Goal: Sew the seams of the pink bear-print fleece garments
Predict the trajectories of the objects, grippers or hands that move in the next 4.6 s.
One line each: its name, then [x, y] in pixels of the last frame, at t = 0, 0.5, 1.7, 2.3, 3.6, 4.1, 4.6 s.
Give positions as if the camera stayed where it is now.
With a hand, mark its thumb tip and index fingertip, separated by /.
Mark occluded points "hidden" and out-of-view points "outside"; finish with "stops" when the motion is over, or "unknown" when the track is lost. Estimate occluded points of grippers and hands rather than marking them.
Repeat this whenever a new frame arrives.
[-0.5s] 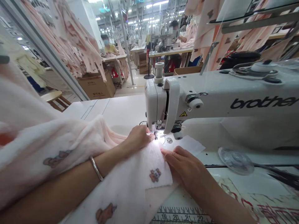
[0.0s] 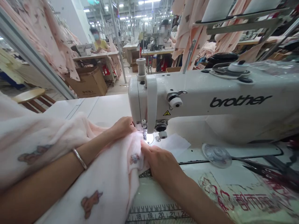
pink bear-print fleece garment: [75, 152] [64, 156] hidden outside hidden [72, 152] [72, 153]
right hand: [151, 156]/[141, 152] [147, 155]/[142, 158] [169, 210]/[149, 196] [167, 193]/[162, 198] unknown

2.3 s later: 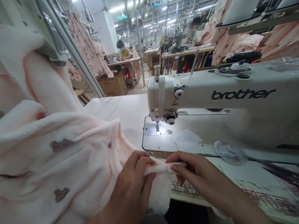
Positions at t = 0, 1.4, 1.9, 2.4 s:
pink bear-print fleece garment: [75, 159] hidden [106, 130] [105, 131]

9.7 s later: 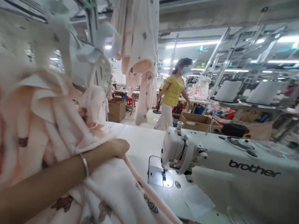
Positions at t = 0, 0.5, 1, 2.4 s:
pink bear-print fleece garment: [79, 168] [115, 177] [109, 206] [126, 191]
left hand: [126, 158]/[126, 156] outside [140, 199]/[137, 201] outside

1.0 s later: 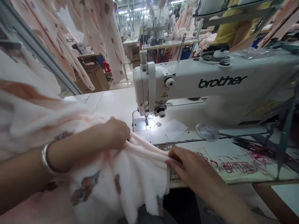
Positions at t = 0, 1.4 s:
pink bear-print fleece garment: [89, 159] [102, 144]
left hand: [121, 144]/[118, 147] [160, 152]/[158, 154]
right hand: [172, 162]/[172, 165] [172, 154]/[173, 154]

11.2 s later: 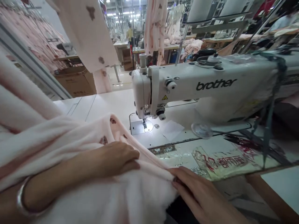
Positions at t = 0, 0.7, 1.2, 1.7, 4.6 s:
pink bear-print fleece garment: [79, 156] [87, 158] [97, 159] [101, 161] [79, 148]
left hand: [136, 168]/[130, 170] [166, 175]/[160, 162] [169, 167]/[167, 160] [168, 163]/[162, 165] [141, 122]/[140, 124]

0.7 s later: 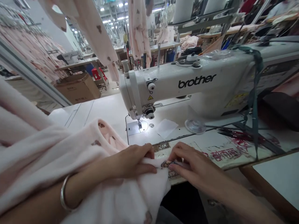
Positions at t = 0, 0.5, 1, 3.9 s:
pink bear-print fleece garment: [82, 159] [91, 158] [94, 160] [78, 151]
left hand: [157, 170]/[153, 159] [159, 162]/[159, 157] [159, 159]/[154, 162] [136, 123]/[135, 125]
right hand: [172, 163]/[172, 166] [165, 159]/[167, 160] [164, 160]/[166, 155] [147, 125]/[145, 121]

